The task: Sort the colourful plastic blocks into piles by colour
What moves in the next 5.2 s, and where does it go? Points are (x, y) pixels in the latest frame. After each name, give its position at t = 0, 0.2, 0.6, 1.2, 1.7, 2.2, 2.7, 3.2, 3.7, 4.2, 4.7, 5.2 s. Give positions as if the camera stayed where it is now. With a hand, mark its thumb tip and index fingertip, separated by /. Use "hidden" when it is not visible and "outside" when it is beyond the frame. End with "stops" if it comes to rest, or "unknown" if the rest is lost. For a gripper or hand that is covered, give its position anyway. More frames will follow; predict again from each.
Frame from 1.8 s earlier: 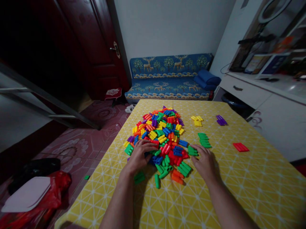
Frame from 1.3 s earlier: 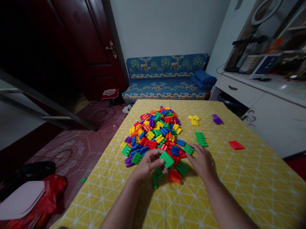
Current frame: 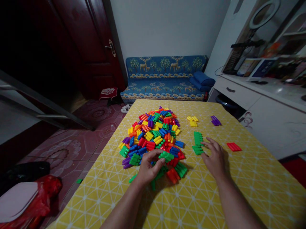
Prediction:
green ridged block: (197, 149) (195, 146) (199, 146) (206, 147) stops
green ridged block: (166, 156) (166, 155) (166, 154) (165, 155) (197, 135) stops
blue three-peg block: (174, 151) (174, 151) (174, 151) (174, 151) (174, 151) (174, 151) (175, 155) (174, 157) (174, 156) (173, 156) (173, 154) (186, 150)
left hand: (165, 158)/(164, 153) (164, 158)/(164, 153) (164, 157)/(164, 152) (167, 159)/(167, 153) (159, 154)/(163, 149) (155, 150)/(157, 145) (160, 154)/(162, 147) (159, 153)/(161, 151) (140, 161)/(146, 147) (141, 160)/(149, 151) (149, 146)/(153, 153) (160, 151)/(158, 154)
right hand: (203, 150)/(200, 143) (192, 143)/(192, 135) (197, 138)/(195, 133) (168, 163)/(164, 151) (195, 136)/(195, 130) (194, 140)/(193, 136) (173, 157)/(169, 147) (172, 159)/(171, 148) (172, 159)/(171, 148) (172, 159)/(170, 149) (174, 156)/(171, 147) (190, 148)/(188, 143)

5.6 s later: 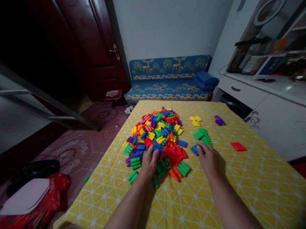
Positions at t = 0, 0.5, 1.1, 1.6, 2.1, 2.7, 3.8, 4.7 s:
blue ridged block: (158, 148) (159, 149) (158, 149) (157, 152) (153, 144) (155, 145) stops
red ridged block: hidden hidden hidden hidden hidden (180, 151) (242, 151) (242, 151)
small red block: hidden hidden hidden hidden (185, 155) (185, 155) (185, 155) (230, 152)
left hand: (158, 149)/(160, 154) (159, 149)/(160, 156) (158, 150)/(159, 157) (153, 149)/(154, 161) (150, 147)/(155, 150) (152, 147)/(156, 148) stops
right hand: (198, 146)/(196, 144) (195, 151)/(196, 145) (194, 151)/(195, 145) (194, 150)/(196, 145) (193, 151)/(193, 145) (181, 152)/(177, 145) (218, 148)/(216, 147) (223, 147)/(226, 145)

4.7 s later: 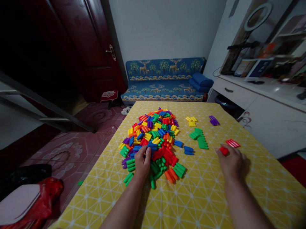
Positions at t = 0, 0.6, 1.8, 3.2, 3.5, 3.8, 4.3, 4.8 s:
blue three-peg block: (189, 151) (189, 151) (186, 152) hidden hidden hidden (210, 157) (210, 157)
blue two-peg block: (178, 144) (178, 144) (178, 145) (203, 155) stops
blue ridged block: (152, 147) (155, 150) (151, 156) (149, 157) (145, 154) (147, 153) hidden hidden
left hand: (150, 148)/(153, 151) (151, 151)/(155, 151) (147, 150)/(153, 152) (145, 148)/(150, 152) (146, 151)/(149, 148) (147, 158)/(149, 147) (146, 155)/(149, 145) (158, 162)/(163, 149)
right hand: (217, 146)/(220, 144) (177, 156)/(175, 147) (180, 152)/(178, 141) (196, 152)/(198, 150) (195, 152)/(194, 151) (187, 155)/(185, 155) (171, 161)/(165, 148) (167, 156)/(165, 148)

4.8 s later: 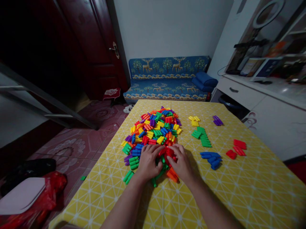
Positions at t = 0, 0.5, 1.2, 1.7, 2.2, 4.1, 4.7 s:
bunch of red blocks: (169, 153) (169, 151) (171, 159) (231, 142) (232, 146) (243, 154) (243, 154)
bunch of red blocks: hidden hidden hidden hidden hidden (153, 148) (166, 159)
left hand: (161, 161)/(166, 147) (157, 150)/(158, 144) (162, 156)/(165, 151) (150, 147)/(154, 145) (154, 149)/(155, 143) (152, 150)/(154, 146) (164, 156)/(163, 153)
right hand: (170, 155)/(168, 147) (171, 156)/(171, 145) (166, 160)/(165, 152) (229, 142)/(231, 135) (230, 142)/(232, 138) (213, 149)/(214, 143) (167, 163)/(165, 149)

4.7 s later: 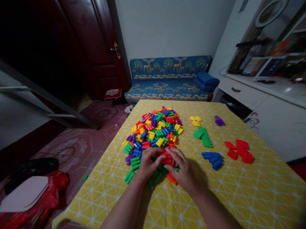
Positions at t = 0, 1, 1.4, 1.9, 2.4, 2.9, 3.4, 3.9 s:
bunch of red blocks: (167, 158) (171, 157) (172, 156) (219, 146) (229, 150) (242, 155) stops
red ridged block: hidden hidden hidden (163, 152) (162, 149) (162, 151) (172, 160) (174, 159)
left hand: (165, 156)/(164, 153) (168, 165)/(169, 151) (164, 160)/(168, 150) (164, 155)/(165, 148) (161, 151)/(162, 145) (161, 153)/(163, 147) (171, 164)/(171, 158) (168, 163)/(173, 152)
right hand: (168, 162)/(166, 149) (177, 156)/(175, 150) (175, 157)/(174, 150) (218, 148)/(222, 146) unknown

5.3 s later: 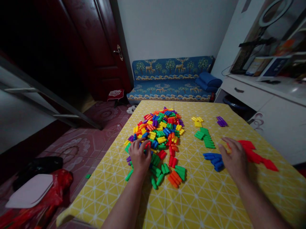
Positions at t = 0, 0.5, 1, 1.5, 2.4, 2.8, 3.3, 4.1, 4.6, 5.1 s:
bunch of blue blocks: hidden (146, 158) (147, 158) (150, 159) (149, 157) (153, 158) (159, 158) (205, 163) stops
orange ridged block: (175, 179) (175, 179) (162, 172) (163, 171) (164, 172) (164, 172) (164, 172) (164, 172) (166, 177) (179, 163)
left hand: (148, 146)/(149, 142) (129, 143)/(129, 141) (147, 165)/(151, 149) (145, 167)/(156, 151) (151, 158)/(153, 151) (153, 164)/(158, 151) (162, 161)/(161, 153) (154, 154)/(156, 155) (163, 165)/(163, 161) (154, 154)/(156, 146)
right hand: (219, 145)/(219, 139) (159, 179)/(158, 157) (156, 171)/(156, 154) (158, 169)/(158, 154) (160, 165)/(159, 150) (162, 166)/(160, 152) (162, 165)/(161, 151) (204, 158)/(206, 156) (168, 178)/(164, 167) (184, 163)/(184, 157)

